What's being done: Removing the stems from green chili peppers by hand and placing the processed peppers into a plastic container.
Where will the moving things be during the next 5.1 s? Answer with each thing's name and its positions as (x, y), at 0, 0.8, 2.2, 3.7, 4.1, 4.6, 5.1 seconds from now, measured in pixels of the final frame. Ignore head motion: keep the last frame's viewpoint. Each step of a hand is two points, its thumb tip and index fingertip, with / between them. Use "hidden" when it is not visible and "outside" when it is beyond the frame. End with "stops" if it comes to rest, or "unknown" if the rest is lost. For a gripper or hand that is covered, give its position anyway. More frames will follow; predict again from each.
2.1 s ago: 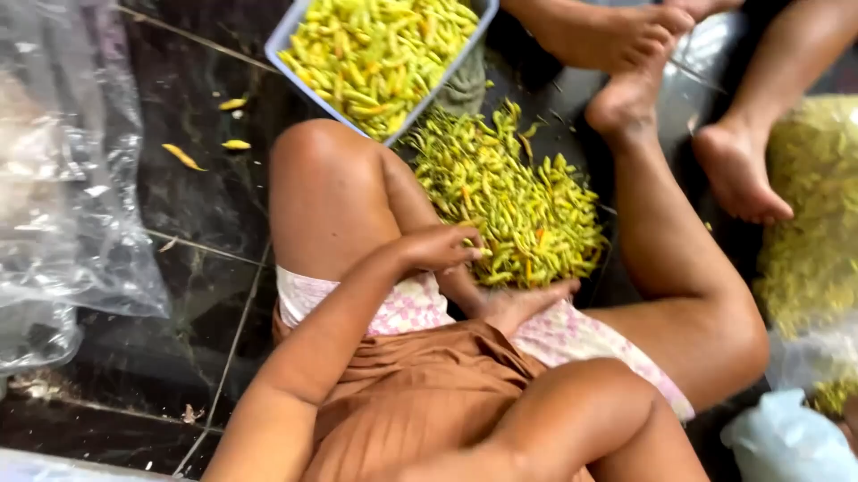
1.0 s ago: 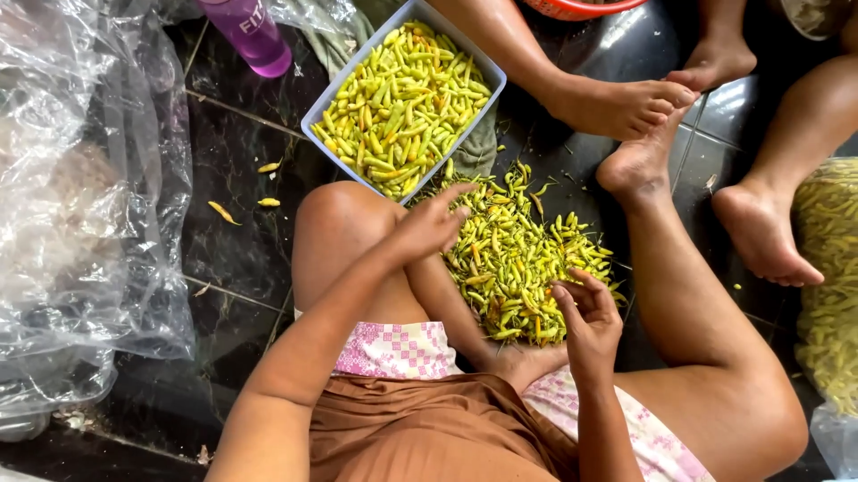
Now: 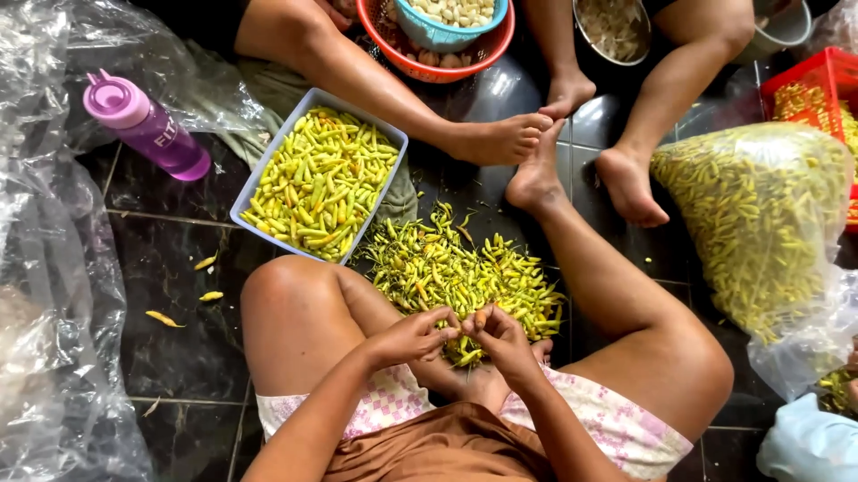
green chili pepper: hidden hidden hidden hidden (479, 268) (450, 312) (446, 311)
left hand: (453, 333)/(458, 335) (452, 351)/(457, 348) (435, 328)/(446, 320) (403, 291)/(411, 264) (411, 295)/(426, 275) (431, 325)/(446, 313) (439, 321)/(441, 304)
right hand: (463, 328)/(478, 330) (475, 340)/(488, 339) (422, 271)/(411, 265) (471, 273)/(465, 259) (476, 280)/(477, 261) (463, 301)/(464, 293) (452, 306)/(462, 301)

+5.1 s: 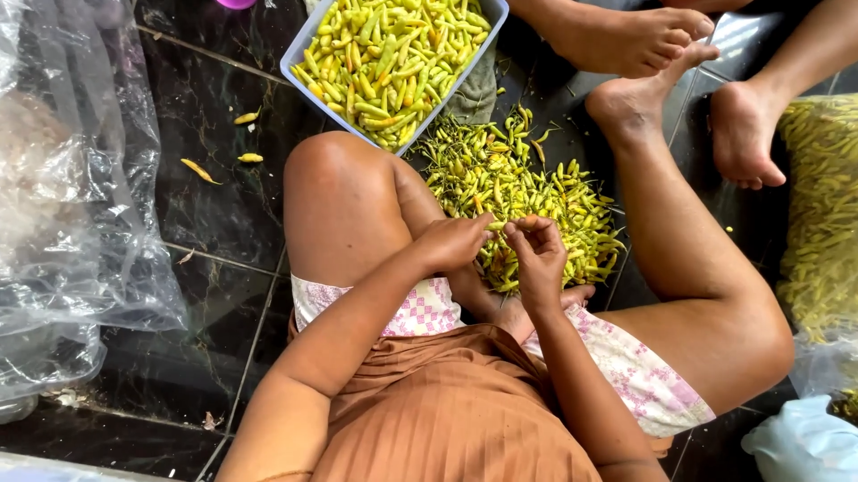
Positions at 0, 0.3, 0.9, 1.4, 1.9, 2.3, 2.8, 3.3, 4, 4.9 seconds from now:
green chili pepper: (497, 226) (501, 241) (492, 266) (487, 263) (485, 255) hidden hidden hidden hidden hidden
left hand: (486, 235)/(490, 217) (485, 250)/(489, 244) (474, 273)/(476, 281) (469, 273)/(469, 280) (470, 268)/(471, 267) (429, 155)/(442, 145) (493, 194)/(503, 175) (517, 220)/(512, 226) (484, 179)/(489, 189) (492, 184)/(505, 179)
right hand: (510, 224)/(521, 221) (512, 238)/(534, 242) (504, 263)/(532, 270) (544, 235)/(539, 228) (551, 189)/(550, 179) (554, 217)/(561, 200) (531, 220)/(538, 207) (523, 230)/(531, 223) (583, 184)/(590, 164) (505, 206)/(528, 211)

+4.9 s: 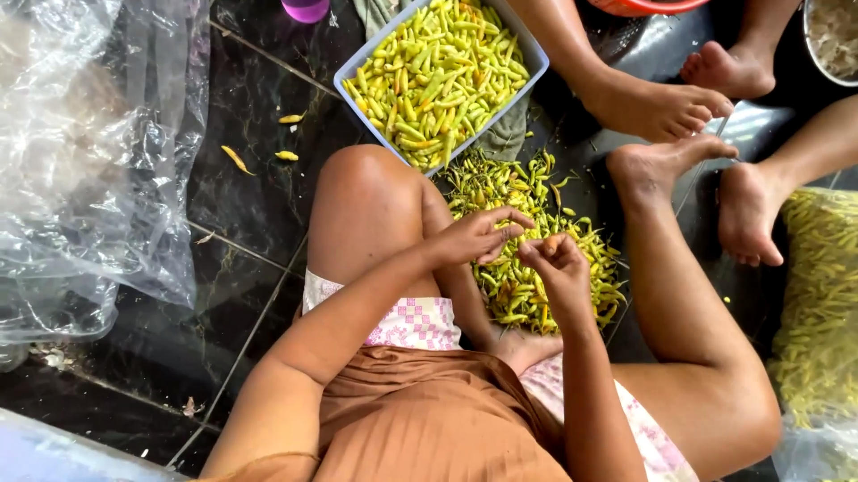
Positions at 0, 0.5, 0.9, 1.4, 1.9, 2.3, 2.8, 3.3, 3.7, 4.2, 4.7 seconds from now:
green chili pepper: (520, 241) (507, 238) (505, 240) (532, 230) (445, 136) (462, 65) hidden hidden hidden hidden hidden
left hand: (517, 226)/(529, 224) (510, 220)/(515, 234) (510, 215)/(509, 239) (499, 205)/(513, 227) (498, 240)/(502, 259) (489, 223)/(502, 240) (508, 201)/(519, 170) (483, 173)/(493, 135) (487, 189)/(497, 154) (510, 228)/(524, 217) (520, 240)/(517, 235)
right hand: (525, 249)/(546, 257) (509, 244)/(529, 272) (509, 247)/(519, 271) (525, 233)/(530, 212) (435, 149)/(443, 121) (448, 81)/(457, 50) (545, 187)/(520, 172) (594, 131)/(590, 118) (532, 200)/(540, 186) (532, 255)/(540, 240) (515, 243)/(528, 246)

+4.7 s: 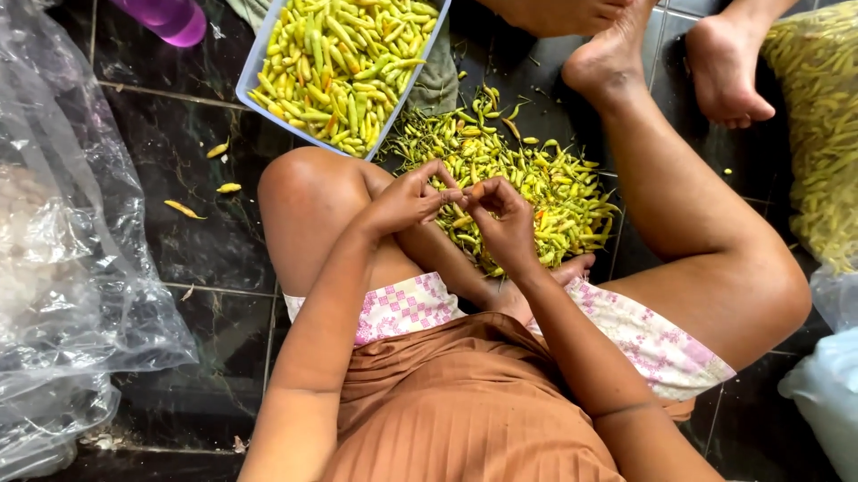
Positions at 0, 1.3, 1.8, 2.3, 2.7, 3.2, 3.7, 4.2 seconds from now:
green chili pepper: hidden (559, 189) (507, 183) (445, 197) (445, 194) (456, 204) (451, 210) (445, 208)
left hand: (458, 197)/(456, 191) (452, 203)/(451, 205) (453, 204)/(452, 206) (442, 183)/(448, 196) (440, 179)/(447, 186) (449, 199)/(450, 202) (445, 196)/(448, 202) (442, 194)/(447, 199)
right hand: (455, 201)/(470, 200) (561, 194)/(553, 184) (514, 189)/(515, 174) (453, 208)/(459, 199) (450, 200)/(456, 195) (462, 217)/(467, 210) (468, 207)/(489, 203) (457, 212)/(477, 204)

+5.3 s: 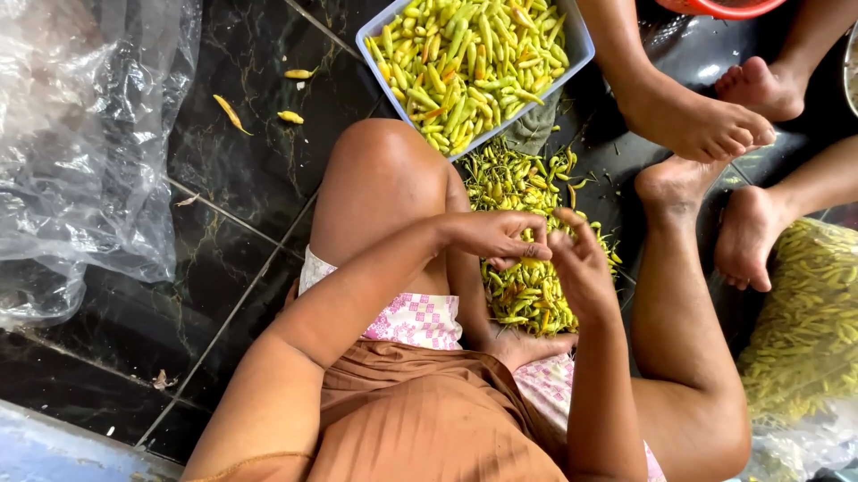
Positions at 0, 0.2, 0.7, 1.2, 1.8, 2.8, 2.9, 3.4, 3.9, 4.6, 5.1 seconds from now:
green chili pepper: (547, 238) (547, 217) (531, 187) hidden hidden hidden hidden hidden hidden hidden hidden
green chili pepper: hidden hidden hidden hidden (573, 210) (531, 227) (526, 222) hidden hidden hidden hidden
green chili pepper: hidden hidden hidden hidden hidden hidden hidden hidden (529, 211) (547, 222) (540, 239)
left hand: (547, 252)/(540, 253) (548, 227)/(543, 230) (532, 177)/(536, 182) (498, 149)/(515, 150) (508, 167)/(529, 166) (523, 225)/(526, 230) (523, 222)/(528, 225) (506, 160)/(532, 141) (521, 176)/(543, 174) (545, 213)/(537, 234) (541, 231)/(526, 254)
right hand: (553, 240)/(559, 214) (572, 202)/(561, 183) (545, 192)/(547, 179) (573, 107)/(577, 86) (559, 204)/(569, 194) (539, 240)/(540, 226) (536, 234)/(538, 222) (476, 202)/(473, 195) (538, 227)/(532, 209) (551, 226)/(563, 226) (560, 244)/(575, 226)

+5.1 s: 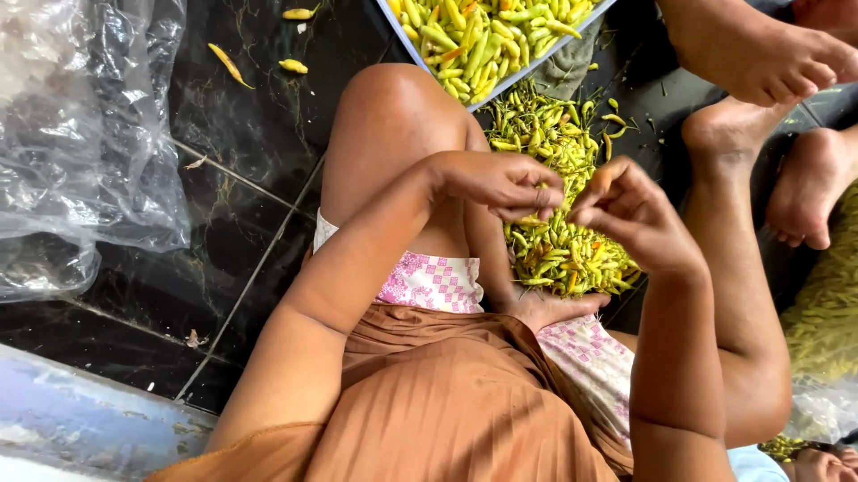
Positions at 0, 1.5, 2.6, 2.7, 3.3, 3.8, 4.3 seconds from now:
pile of green chilies with stems: (563, 214) (580, 208) stops
left hand: (559, 199)/(542, 224) (550, 127)/(557, 145) (557, 100)/(579, 117) (560, 112)/(577, 132) (535, 113)/(549, 117) (536, 100)/(557, 126) (570, 178)/(553, 195)
right hand: (581, 212)/(600, 190) (539, 188)/(537, 176) (589, 197)/(588, 181) (594, 190)/(598, 167) (594, 86)/(621, 33) (510, 174)/(515, 159) (558, 202)/(569, 184)

